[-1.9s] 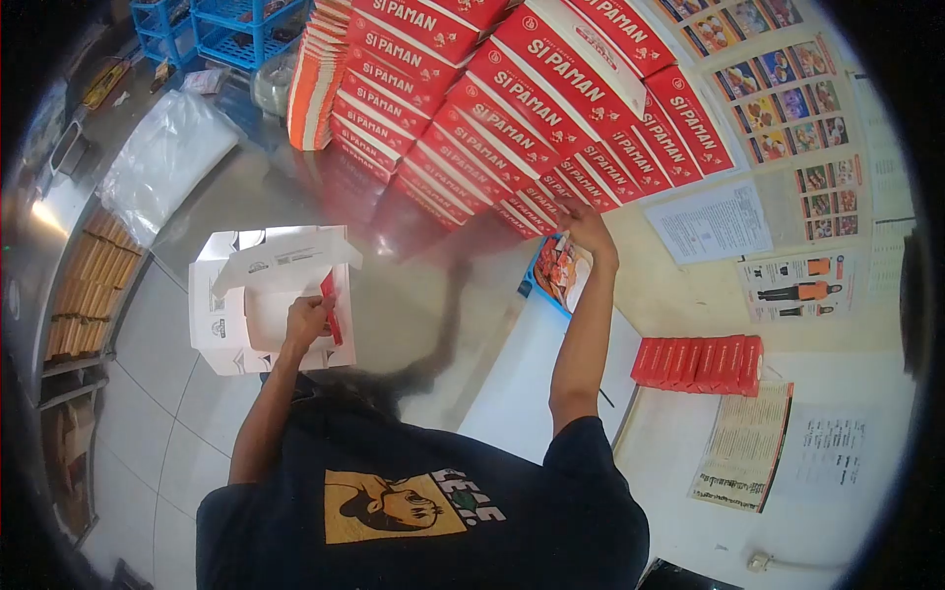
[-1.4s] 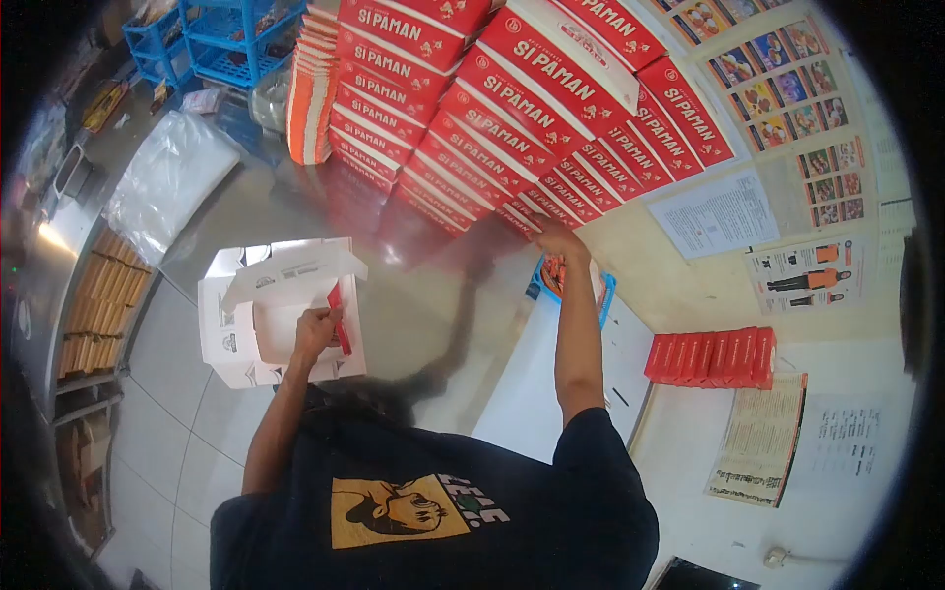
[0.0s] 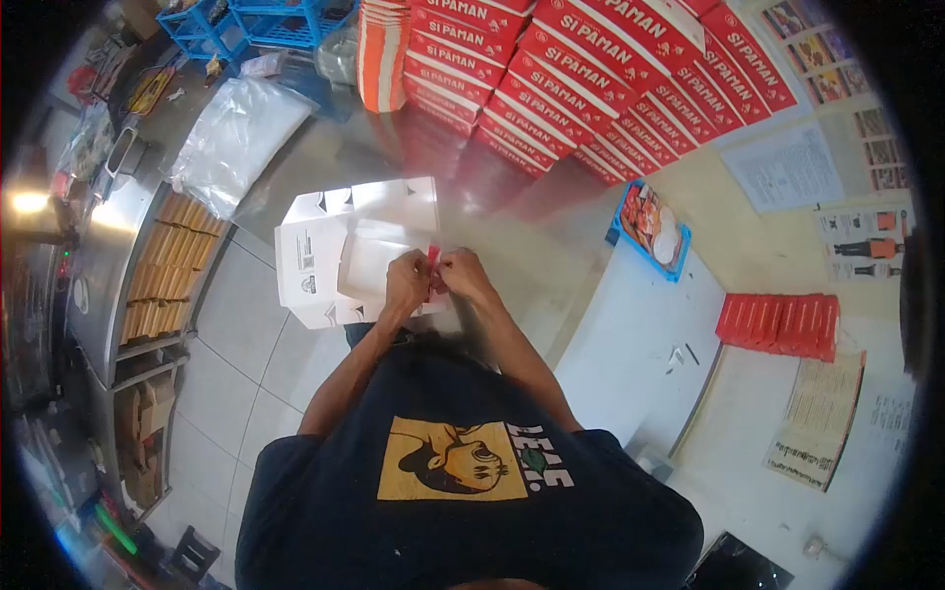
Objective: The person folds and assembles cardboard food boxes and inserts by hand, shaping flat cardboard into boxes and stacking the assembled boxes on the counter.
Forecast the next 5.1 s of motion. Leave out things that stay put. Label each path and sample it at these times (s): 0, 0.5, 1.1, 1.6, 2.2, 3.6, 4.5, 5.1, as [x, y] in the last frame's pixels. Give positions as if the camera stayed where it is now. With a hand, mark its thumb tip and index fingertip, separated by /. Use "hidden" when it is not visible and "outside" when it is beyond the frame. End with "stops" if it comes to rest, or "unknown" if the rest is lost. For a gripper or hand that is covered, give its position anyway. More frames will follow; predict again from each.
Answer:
red and white cardboard food box: [388, 260] [385, 255] [390, 230] [403, 235] [405, 220] [402, 238] [453, 228] [466, 86]
left hand: [427, 261]/[428, 268] [367, 192]/[363, 186] [357, 219]/[354, 200] [366, 237]/[354, 217] [357, 224]/[333, 190] [422, 260]/[406, 159] [467, 262]/[406, 155] [356, 169]/[321, 115]
right hand: [437, 262]/[437, 271] [384, 234]/[387, 216] [450, 214]/[458, 213] [438, 233]/[447, 230] [441, 229]/[448, 199] [448, 220]/[456, 176] [483, 188]/[540, 156] [573, 30]/[597, 0]

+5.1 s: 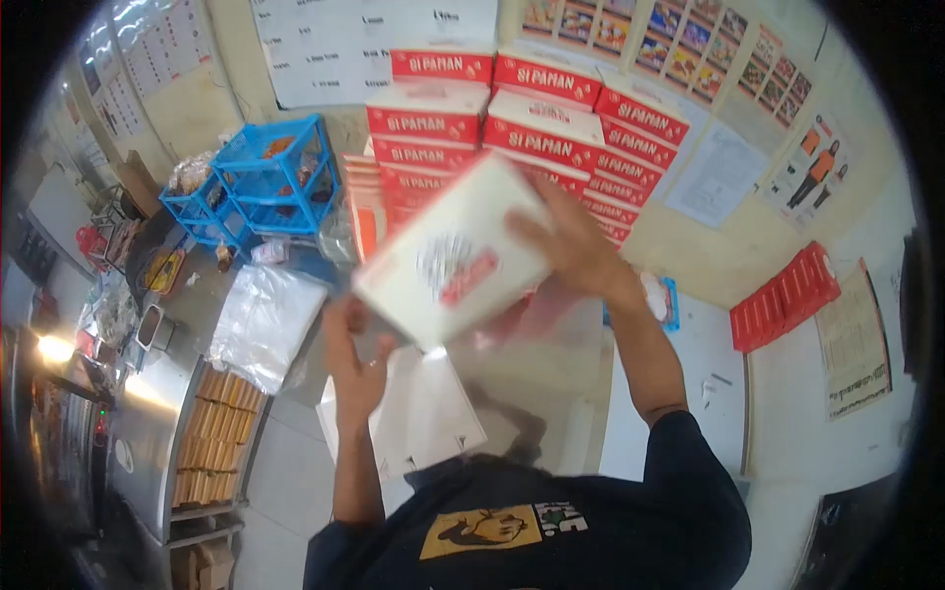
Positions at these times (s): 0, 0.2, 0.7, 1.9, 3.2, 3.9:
red and white cardboard food box: [453, 254] [466, 58] [438, 74] hidden hidden [422, 79]
red and white cardboard food box: [411, 410] [411, 410] [411, 410] [394, 411] [425, 389] [427, 396]
left hand: [401, 336]/[363, 301] [460, 449]/[446, 408] [454, 457]/[450, 426] [440, 402]/[439, 411] [454, 420]/[453, 393] [441, 349]/[445, 351]
right hand: [507, 216]/[514, 173] [533, 37]/[520, 60] [429, 93]/[455, 57] [452, 403]/[460, 400] [460, 412]/[460, 403] [477, 385]/[468, 373]

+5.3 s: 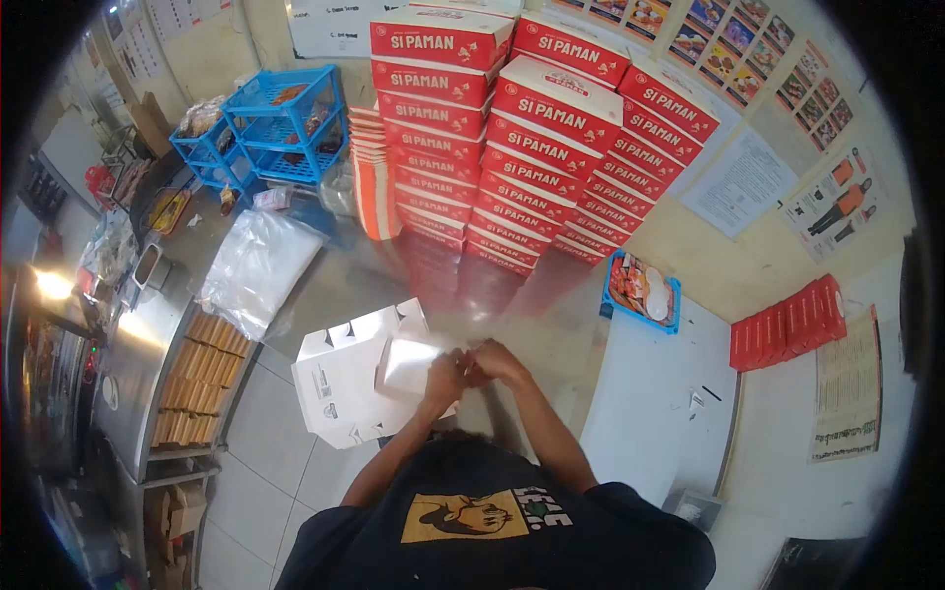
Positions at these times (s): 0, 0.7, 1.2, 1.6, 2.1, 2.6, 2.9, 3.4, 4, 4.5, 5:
red and white cardboard food box: [421, 366] [426, 364] [418, 342] [402, 370] [439, 353] [452, 348] [451, 345] [447, 356] [446, 354] stops
left hand: [470, 365]/[462, 363] [467, 362]/[465, 363] [414, 295]/[406, 293] [405, 319]/[397, 316] [417, 332]/[417, 322] [422, 341]/[414, 328] [422, 343]/[409, 327] [488, 358]/[483, 345] [446, 358]/[428, 348] [414, 349]/[394, 340] [411, 353]/[391, 331]
right hand: [466, 355]/[467, 364] [465, 356]/[472, 370] [422, 343]/[427, 331] [424, 342]/[425, 338] [467, 335]/[469, 321] [483, 347]/[488, 341] [492, 357]/[494, 356] [493, 355]/[491, 355] [507, 328]/[525, 311] [484, 337]/[480, 342] [480, 339]/[486, 332]

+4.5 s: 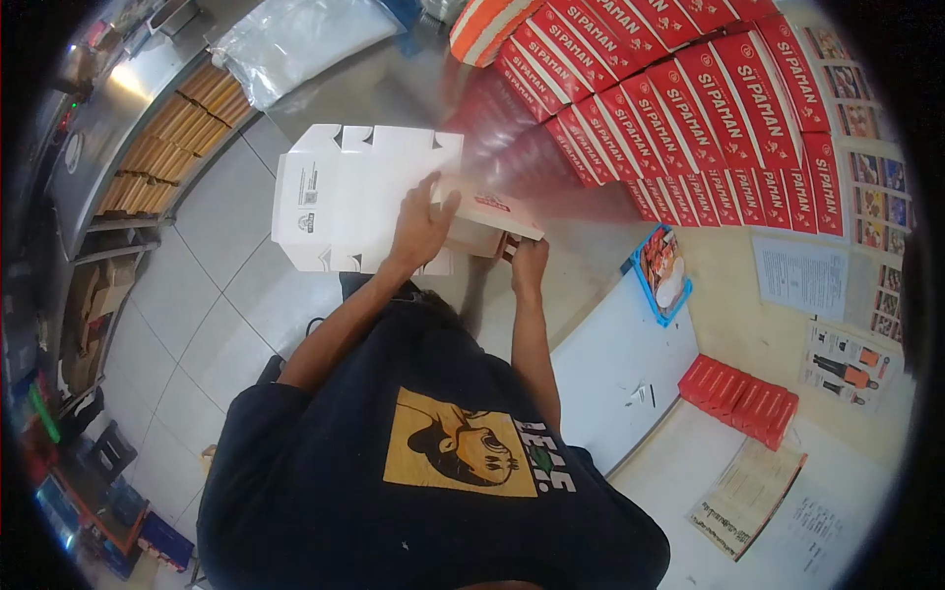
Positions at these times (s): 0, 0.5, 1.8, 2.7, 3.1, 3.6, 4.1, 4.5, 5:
red and white cardboard food box: [486, 218] [483, 210] [522, 230] [592, 227] [851, 192] [796, 99] hidden hidden hidden
red and white cardboard food box: [362, 199] [362, 199] [362, 199] [362, 199] [362, 199] [415, 200] [427, 201] [423, 202] [419, 204]
left hand: [458, 197]/[434, 173] [448, 198]/[435, 161] [529, 256]/[556, 173] [564, 247]/[570, 155] [428, 287]/[440, 218] [435, 253]/[444, 250] [458, 253]/[446, 253] [452, 263]/[453, 256] [449, 248]/[446, 249]
right hand: [527, 223]/[517, 224] [520, 222]/[526, 216] [548, 247]/[575, 196] [635, 234]/[698, 213] [860, 258]/[852, 235] [846, 174]/[806, 179] [478, 281]/[490, 261] [487, 259]/[488, 255] [481, 266]/[485, 256]

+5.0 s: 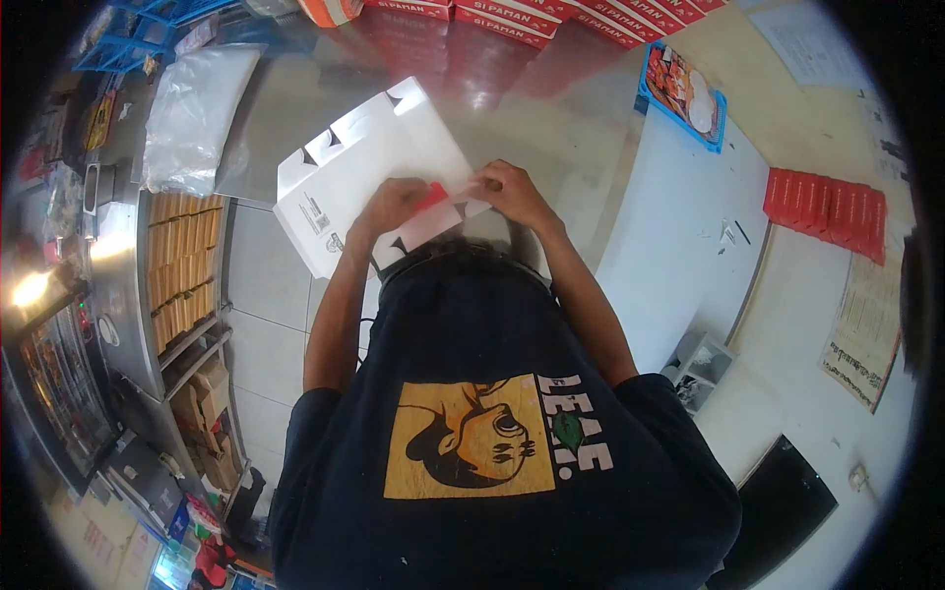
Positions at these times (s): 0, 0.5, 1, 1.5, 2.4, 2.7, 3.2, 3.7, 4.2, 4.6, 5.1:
red and white cardboard food box: [372, 176] [371, 188] [391, 179] [400, 175] [414, 154] [407, 149] [404, 146] [407, 137] [413, 135] stops
left hand: [429, 195]/[429, 196] [436, 188]/[435, 184] [452, 214]/[443, 189] [439, 189]/[443, 182] [446, 186]/[448, 181] [442, 184]/[442, 179] [445, 184]/[442, 177] [443, 175]/[442, 172] [455, 183]/[446, 177] [453, 178]/[444, 171] [440, 175]/[447, 164]
right hand: [470, 193]/[470, 179] [473, 184]/[473, 177] [477, 172]/[474, 174] [480, 172]/[476, 175] [479, 174]/[484, 172] [474, 175]/[483, 168] [470, 177]/[478, 167] [478, 175]/[472, 162] [474, 172]/[471, 157] stops

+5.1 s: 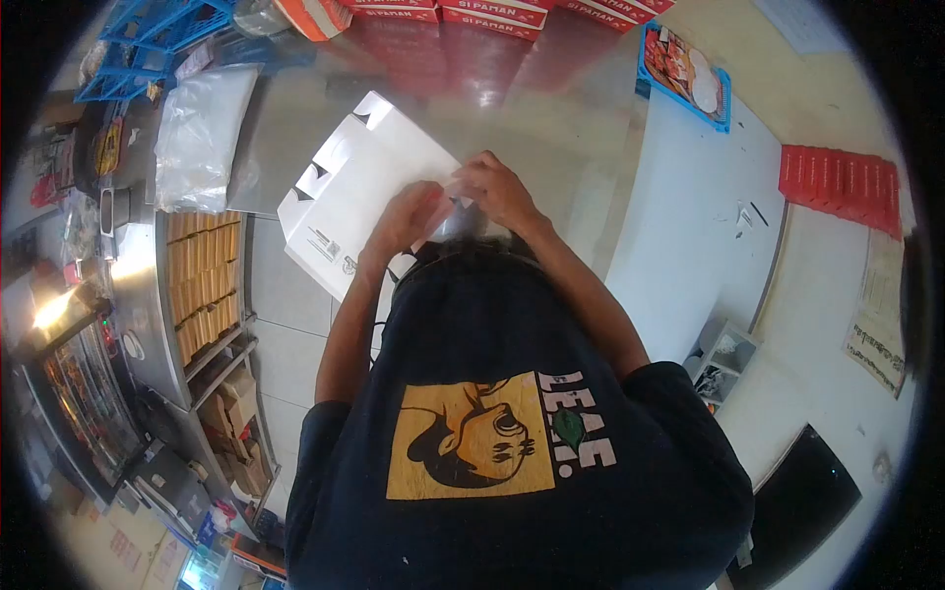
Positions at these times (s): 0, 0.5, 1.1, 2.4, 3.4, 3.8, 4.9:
red and white cardboard food box: [372, 192] [368, 194] [374, 194] [357, 179] [366, 192] [386, 198] [421, 161]
left hand: [432, 200]/[438, 187] [428, 200]/[432, 198] [398, 197]/[403, 198] [368, 217]/[369, 196] [409, 130]/[412, 127] [431, 146]/[446, 150] [477, 190]/[475, 175]
right hand: [463, 189]/[458, 178] [461, 183]/[461, 182] [451, 181]/[453, 174] [419, 222]/[428, 206] [453, 184]/[442, 166] [463, 177]/[464, 148] [475, 152]/[484, 166]

